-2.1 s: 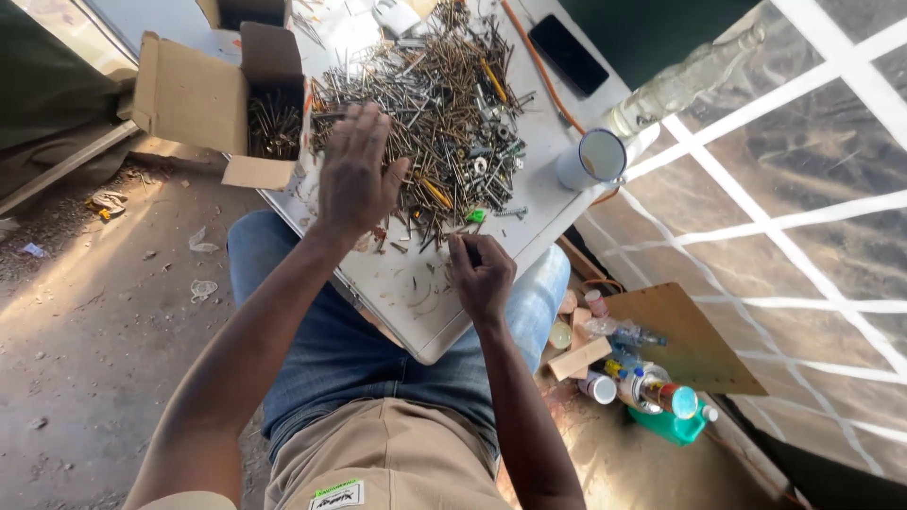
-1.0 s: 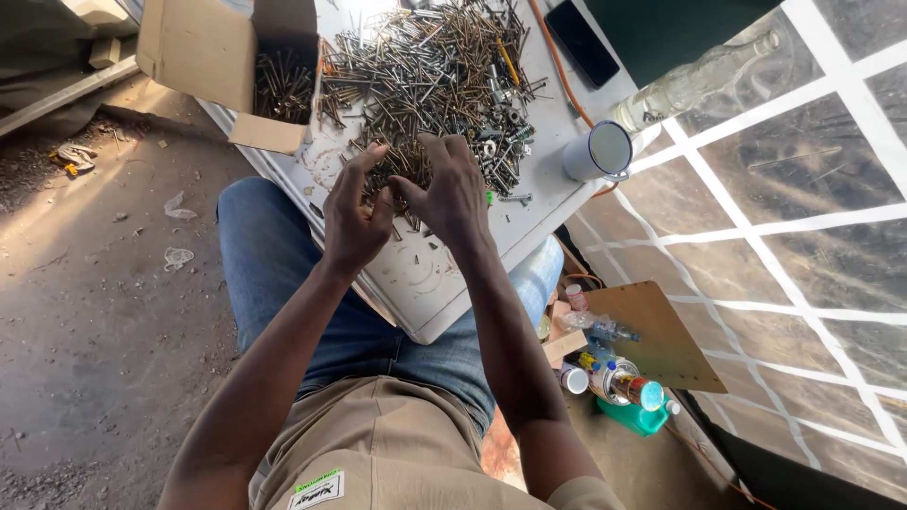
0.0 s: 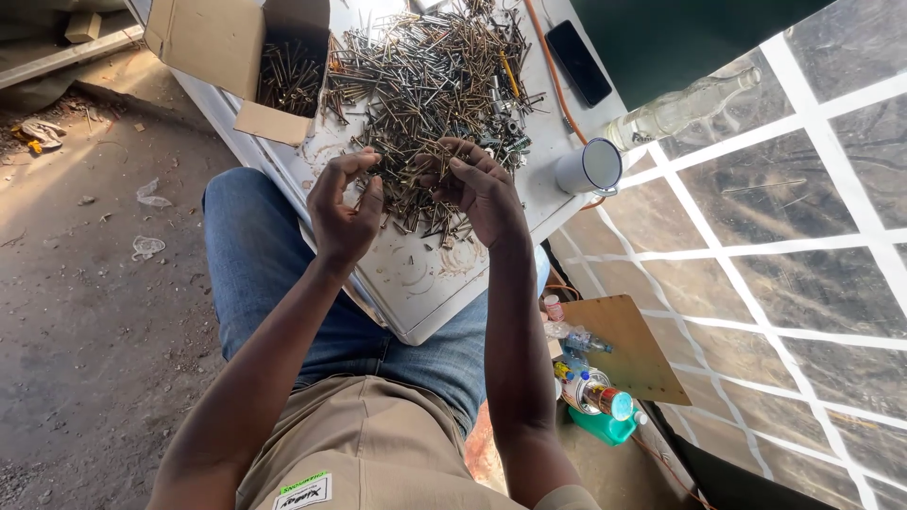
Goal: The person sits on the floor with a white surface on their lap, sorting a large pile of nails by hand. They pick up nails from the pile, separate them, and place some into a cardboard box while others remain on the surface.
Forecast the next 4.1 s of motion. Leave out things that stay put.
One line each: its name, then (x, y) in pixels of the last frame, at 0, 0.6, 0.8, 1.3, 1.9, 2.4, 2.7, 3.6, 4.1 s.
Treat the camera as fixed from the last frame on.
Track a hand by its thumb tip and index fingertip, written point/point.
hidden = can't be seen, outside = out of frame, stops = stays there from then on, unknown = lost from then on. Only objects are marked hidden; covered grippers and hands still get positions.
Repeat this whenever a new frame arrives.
handful of nails: (432, 167) (405, 219) (406, 226) (412, 226) (402, 230) (399, 235) (399, 235) (396, 244) (411, 261)
left hand: (375, 176)/(373, 160) (369, 189)/(404, 183) (381, 204)/(392, 183) (406, 227)/(383, 173) (385, 203)/(410, 188) (389, 206)/(414, 192) (382, 206)/(408, 199) (384, 205)/(418, 214) (415, 215)/(441, 214)
right hand: (452, 161)/(442, 142) (403, 231)/(398, 197) (421, 234)/(413, 215) (420, 216)/(415, 194) (417, 214)/(414, 200) (422, 213)/(412, 203) (417, 216)/(408, 200) (459, 258)/(459, 275) (416, 234)/(417, 240)

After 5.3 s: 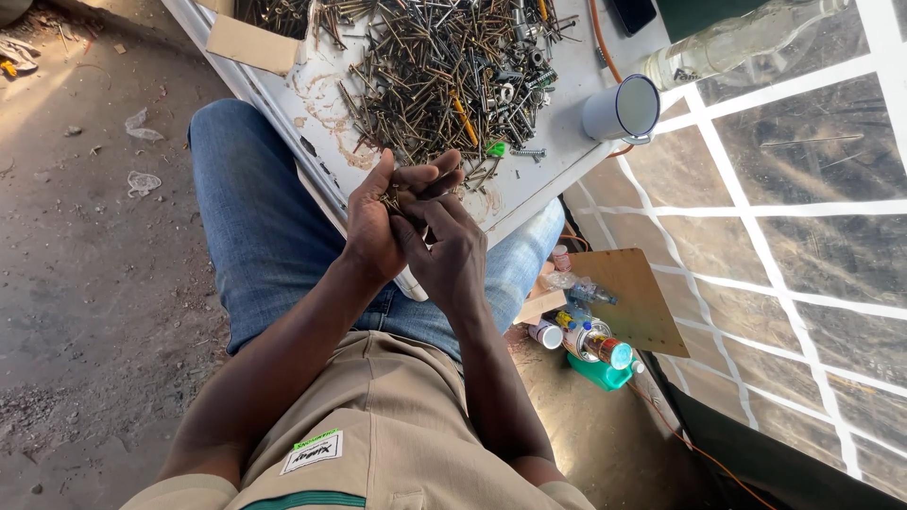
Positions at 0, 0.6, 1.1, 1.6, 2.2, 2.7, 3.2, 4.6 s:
handful of nails: (395, 203) (411, 200) (381, 188) (376, 187) (360, 195) (364, 184) stops
left hand: (385, 155)/(432, 166) (386, 158)/(444, 181) (355, 145)/(393, 160) (344, 142)/(385, 158) (328, 143)/(365, 183) (325, 140)/(372, 163) (333, 139)/(375, 154) (325, 143)/(369, 151)
right hand: (388, 214)/(401, 205) (410, 212)/(415, 208) (428, 201)/(432, 200) (428, 232)/(428, 233) (413, 146)/(417, 133) (419, 133)/(422, 135) (393, 128)/(412, 135) (409, 155)/(406, 155)

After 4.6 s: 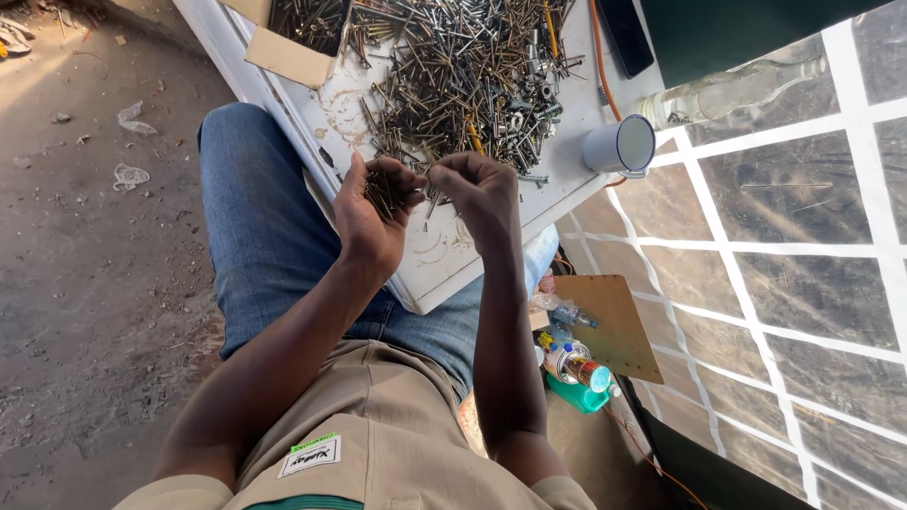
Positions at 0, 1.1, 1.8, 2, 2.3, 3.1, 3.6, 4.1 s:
left hand: (352, 154)/(394, 166) (362, 154)/(395, 180) (358, 157)/(400, 164) (358, 153)/(400, 163) (367, 153)/(395, 181) (379, 152)/(402, 182) (379, 155)/(400, 183) (376, 151)/(418, 164)
right hand: (433, 173)/(430, 173) (437, 150)/(440, 142) (409, 178)/(419, 173) (404, 185)/(417, 174) (438, 179)/(453, 182) (467, 184)/(476, 195) (474, 192)/(479, 193) (463, 195)/(465, 192)

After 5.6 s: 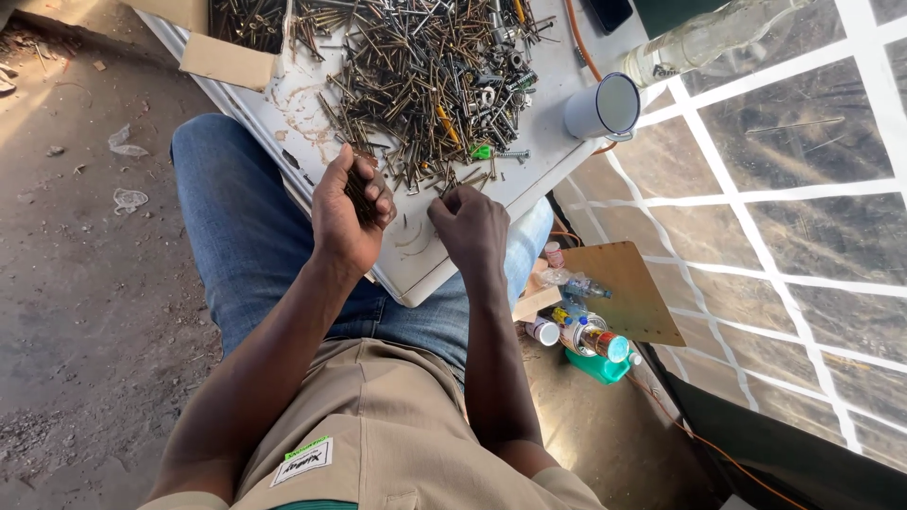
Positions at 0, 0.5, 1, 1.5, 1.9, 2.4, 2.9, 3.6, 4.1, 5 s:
left hand: (344, 147)/(369, 174) (349, 152)/(375, 176) (343, 149)/(371, 176) (334, 149)/(370, 173) (336, 147)/(369, 179) (329, 143)/(380, 159) (327, 150)/(369, 175) stops
right hand: (437, 201)/(441, 215) (440, 161)/(445, 171) (453, 179)/(450, 183) (442, 175)/(445, 172) (436, 191)/(442, 199) (403, 201)/(407, 196) (431, 183)/(434, 184) (433, 192)/(436, 190) (379, 215)/(372, 206) (381, 187)/(391, 186)

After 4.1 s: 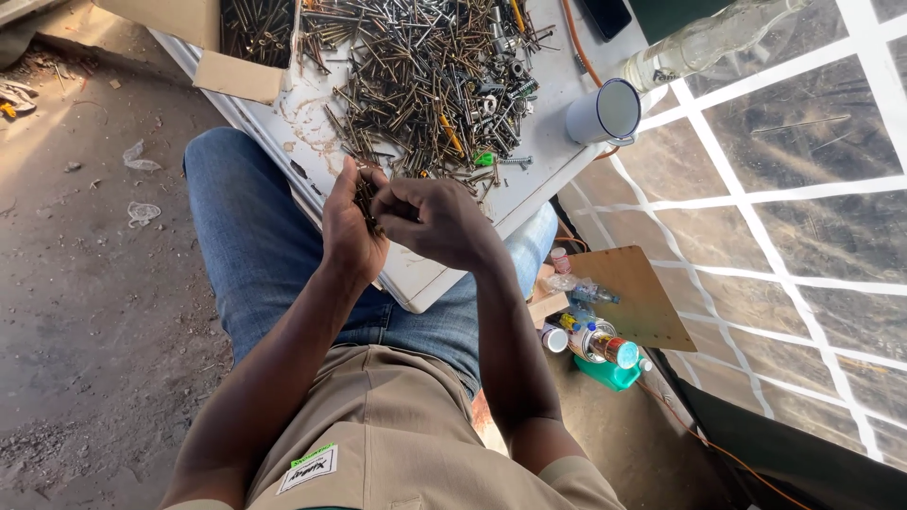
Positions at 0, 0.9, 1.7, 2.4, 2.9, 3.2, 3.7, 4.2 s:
left hand: (345, 158)/(381, 180) (335, 155)/(376, 179) (341, 157)/(376, 192) (346, 156)/(382, 186) (335, 159)/(362, 198) (337, 162)/(365, 200) (336, 161)/(376, 171) (338, 159)/(373, 184)
right hand: (384, 222)/(378, 213) (386, 194)/(396, 194) (424, 153)/(430, 155) (406, 205)/(399, 192) (428, 188)/(422, 170) (424, 185)/(421, 177) (405, 190)/(414, 190) (429, 187)/(432, 181)

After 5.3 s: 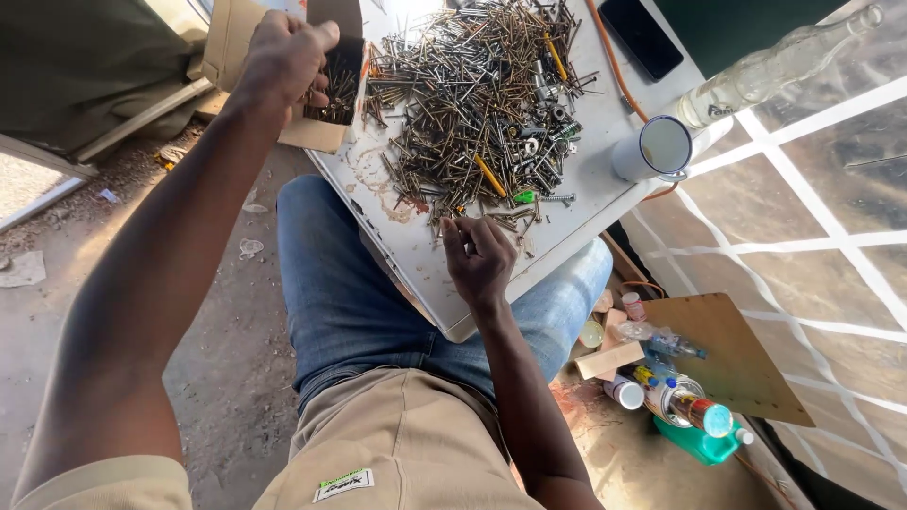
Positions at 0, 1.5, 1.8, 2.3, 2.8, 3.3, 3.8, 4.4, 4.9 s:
single thin nail: hidden hidden hidden hidden hidden hidden hidden (448, 142) (454, 203)
left hand: (333, 25)/(314, 36) (338, 97)/(337, 84) (345, 99)/(329, 93) (343, 85)/(332, 79) (347, 86)/(334, 81) (470, 133)/(464, 132) (483, 146)/(473, 144) (455, 122)/(442, 125) (455, 200)/(455, 195)
right hand: (445, 222)/(451, 233) (446, 223)/(451, 235) (447, 223)/(451, 235) (449, 223)/(454, 234) (454, 221)/(457, 233) (455, 222)/(459, 233) (463, 221)/(467, 234) (462, 222)/(465, 233) (484, 218)/(487, 210)

